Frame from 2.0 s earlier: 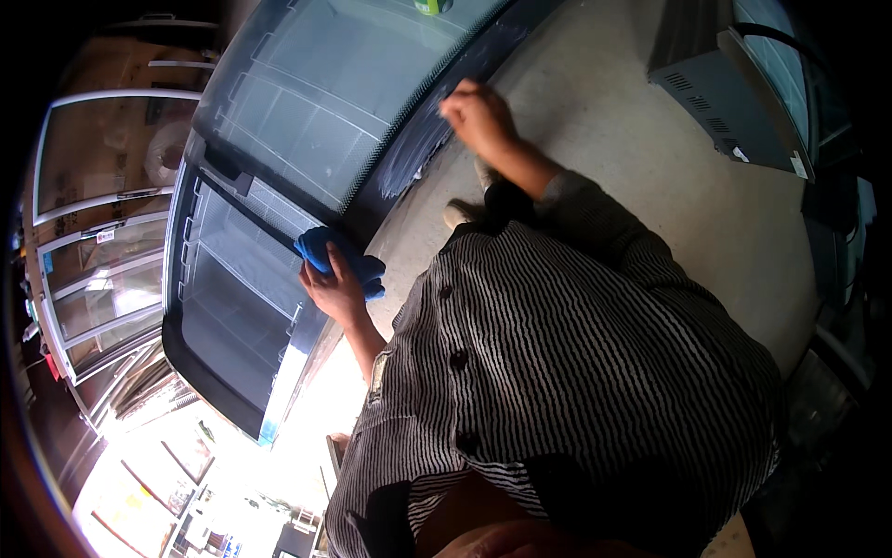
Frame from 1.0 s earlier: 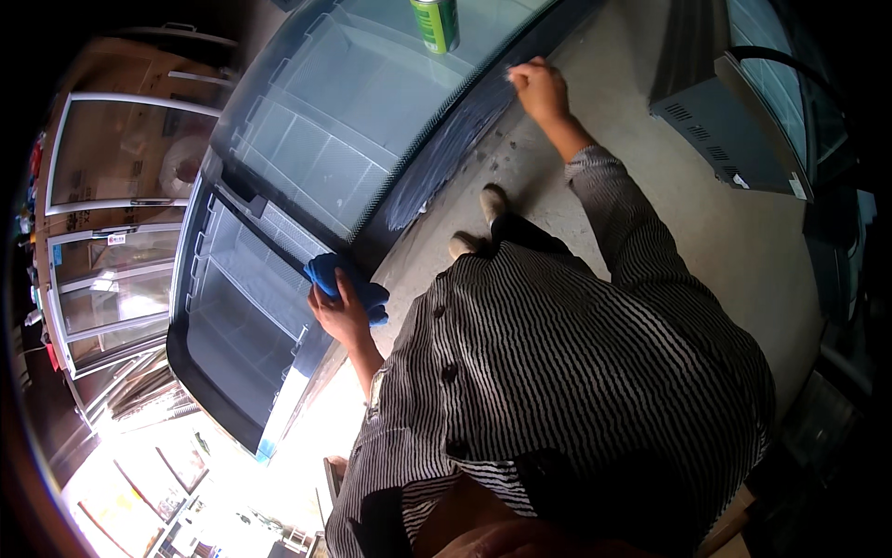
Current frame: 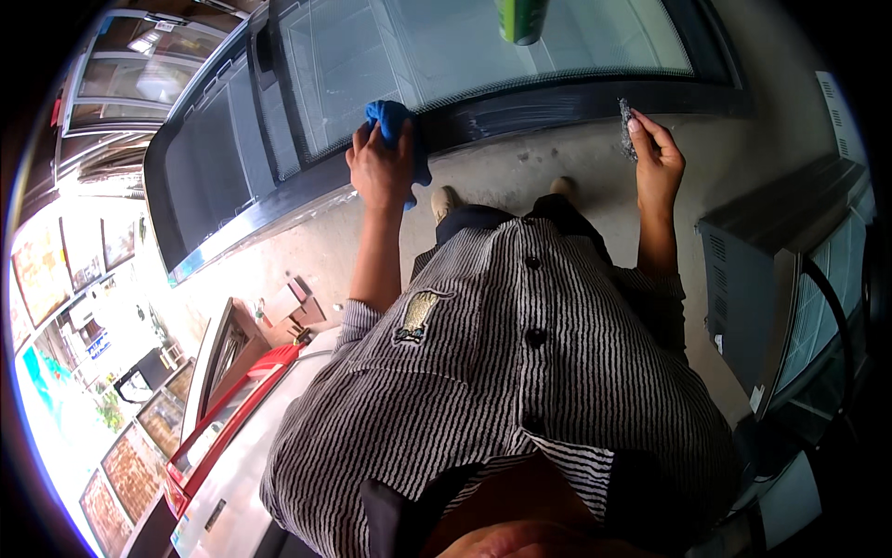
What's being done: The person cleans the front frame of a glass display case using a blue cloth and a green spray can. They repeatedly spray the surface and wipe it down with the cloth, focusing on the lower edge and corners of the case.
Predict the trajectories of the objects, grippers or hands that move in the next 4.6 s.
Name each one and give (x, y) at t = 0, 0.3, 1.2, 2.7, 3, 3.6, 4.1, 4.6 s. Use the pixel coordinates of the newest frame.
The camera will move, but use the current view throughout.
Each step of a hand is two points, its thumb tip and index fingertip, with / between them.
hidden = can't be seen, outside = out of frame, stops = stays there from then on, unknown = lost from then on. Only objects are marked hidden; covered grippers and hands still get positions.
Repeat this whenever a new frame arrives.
blue cloth: (399, 134) (476, 101) (569, 124) (417, 141) (475, 133) (617, 147) (389, 217) (349, 178)
steel wool scrubber: (627, 128) (672, 140) (680, 132) (649, 108) (653, 116) (662, 115) (606, 125) (487, 130)
left hand: (407, 126)/(385, 120) (495, 105)/(465, 97) (558, 115)/(548, 84) (426, 151)/(394, 138) (507, 143)/(470, 121) (591, 154)/(609, 114) (388, 228)/(356, 207) (347, 187)/(316, 165)
right hand: (632, 123)/(632, 114) (678, 136)/(676, 126) (687, 125)/(684, 116) (655, 100)/(650, 89) (656, 107)/(653, 97) (677, 108)/(659, 91) (613, 114)/(604, 104) (503, 133)/(493, 130)

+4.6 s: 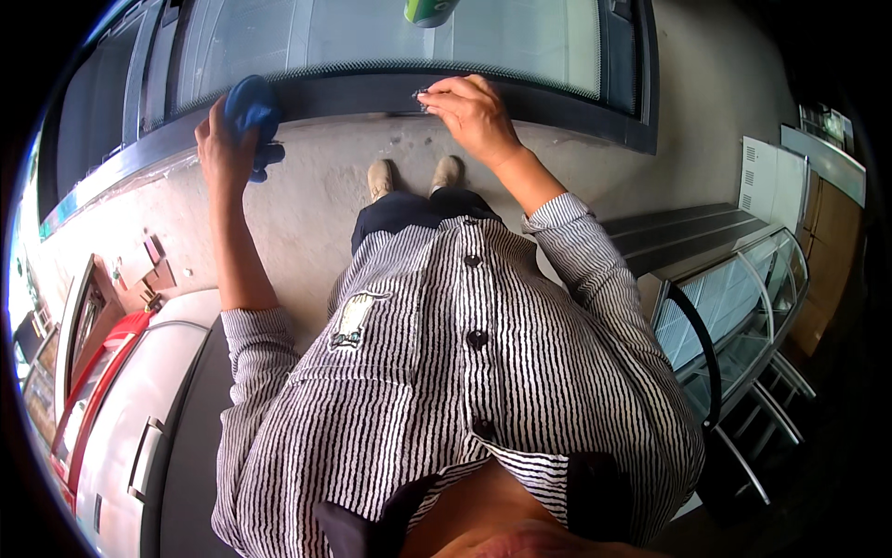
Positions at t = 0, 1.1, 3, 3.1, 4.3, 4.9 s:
steel wool scrubber: (422, 99) (424, 96) (402, 102) (404, 102) (453, 104) (443, 93)
right hand: (438, 106)/(429, 100) (444, 99)/(433, 100) (429, 104)/(418, 104) (431, 104)/(419, 105) (460, 106)/(447, 105) (451, 96)/(442, 95)

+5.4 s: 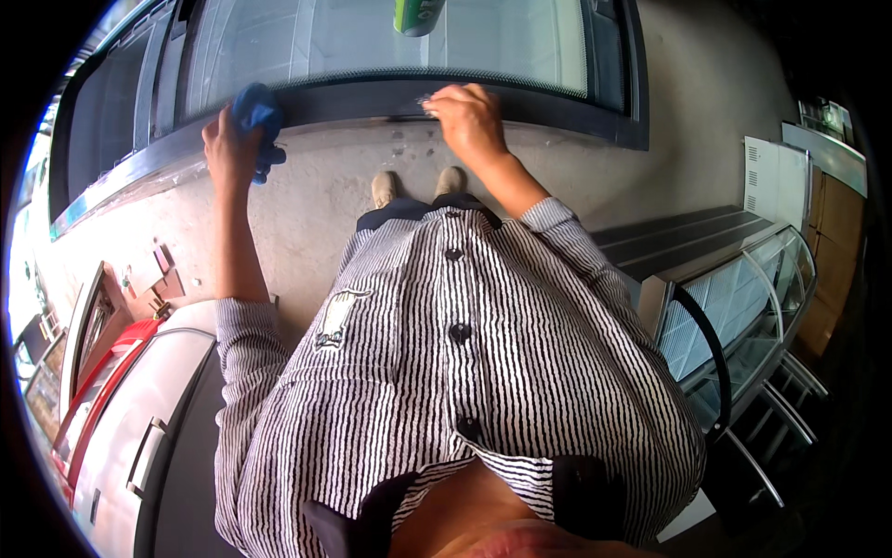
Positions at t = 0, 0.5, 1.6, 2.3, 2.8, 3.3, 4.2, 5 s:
blue cloth: (259, 123) (456, 100) (307, 170) (283, 161) (287, 196) (288, 169) (276, 167) (256, 192)
steel wool scrubber: (425, 105) (594, 135) (547, 114) (347, 109) stops
green spray can: (417, 15) (417, 15) (417, 15) (417, 15) outside (498, 163) (577, 202) (547, 10)
left hand: (256, 129)/(231, 103) (451, 118)/(445, 84) (290, 177)/(280, 155) (268, 166)/(257, 150) (277, 203)/(260, 186) (276, 186)/(257, 168) (256, 172)/(249, 154) (237, 203)/(228, 187)
right hand: (443, 107)/(435, 105) (596, 131)/(598, 121) (530, 100)/(545, 91) (396, 23)/outside outside (493, 139)/(526, 106) (571, 171)/(609, 157) (530, 2)/outside

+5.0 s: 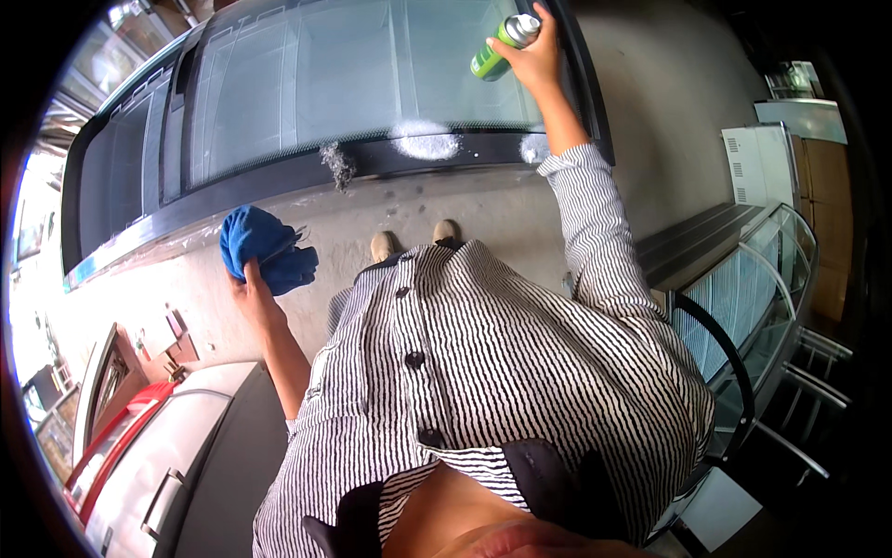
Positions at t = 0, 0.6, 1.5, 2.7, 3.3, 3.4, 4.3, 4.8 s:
blue cloth: (265, 247) (269, 246) (277, 227) stops
green spray can: (505, 47) (489, 59) stops
left hand: (248, 257)/(237, 243) (254, 255)/(246, 244) (262, 230)/(252, 214) (255, 221)/(249, 207) (254, 227)/(246, 212) (253, 226)/(245, 212) (262, 230)/(252, 215) (263, 227)/(254, 212)
right hand: (490, 42)/(534, 8) (478, 110)/(476, 96) (435, 188)/(453, 160) (567, 153)/(579, 146) (530, 168)/(541, 152) (544, 161)/(561, 149) (434, 178)/(454, 138) (359, 163)/(355, 145)

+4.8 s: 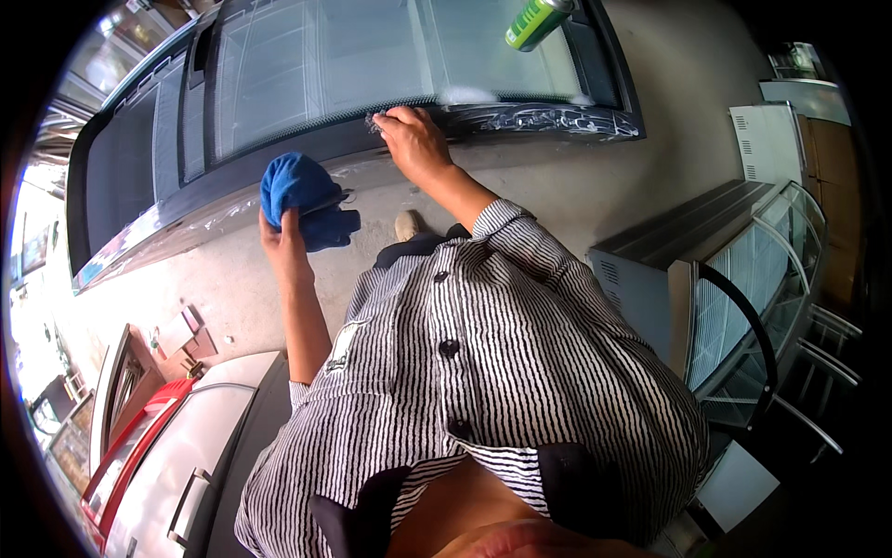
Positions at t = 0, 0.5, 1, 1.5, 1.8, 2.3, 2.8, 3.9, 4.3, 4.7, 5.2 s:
blue cloth: (305, 199) (307, 198) (315, 190) (310, 191) (308, 184) (304, 166) stops
steel wool scrubber: (376, 123) (407, 121) (434, 122) (498, 120) (464, 125) (487, 119) (491, 116) (451, 121) (489, 121) (476, 130) (482, 132)
left hand: (288, 206)/(276, 191) (292, 206)/(281, 190) (296, 195)/(286, 180) (294, 193)/(283, 179) (294, 184)/(280, 171) (299, 163)/(271, 155) stops
right hand: (387, 135)/(382, 117) (431, 124)/(425, 116) (452, 124)/(449, 119) (496, 121)/(496, 117) (472, 124)/(474, 124) (480, 116)/(484, 118) (487, 118)/(488, 122) (461, 121)/(465, 122) (490, 120)/(491, 123) (480, 134)/(482, 136) (478, 138)/(480, 137)

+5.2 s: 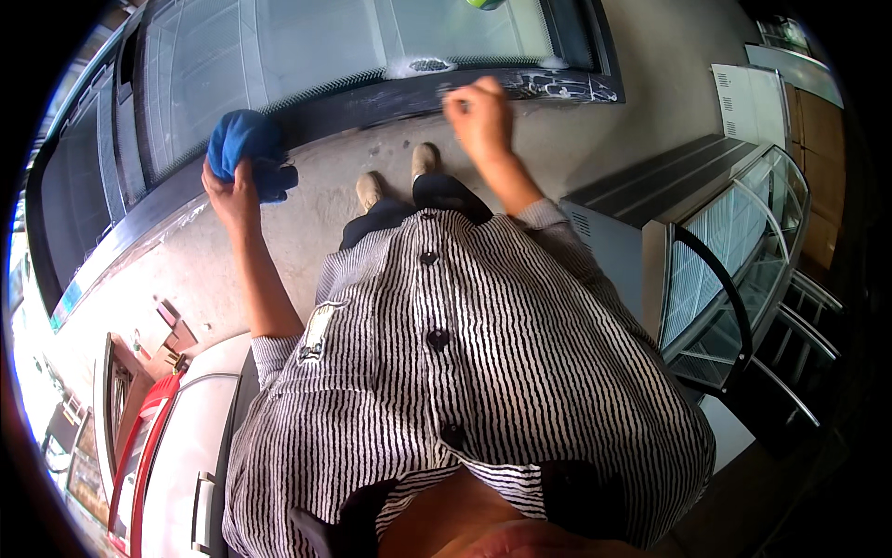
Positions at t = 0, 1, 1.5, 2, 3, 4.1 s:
steel wool scrubber: (452, 99) (496, 96) (439, 101) (479, 82) (478, 90) (523, 85)
right hand: (446, 102)/(448, 102) (482, 95)/(484, 97) (449, 103)/(453, 105) (479, 76)/(480, 80) (475, 91)/(479, 90) (523, 81)/(523, 80)

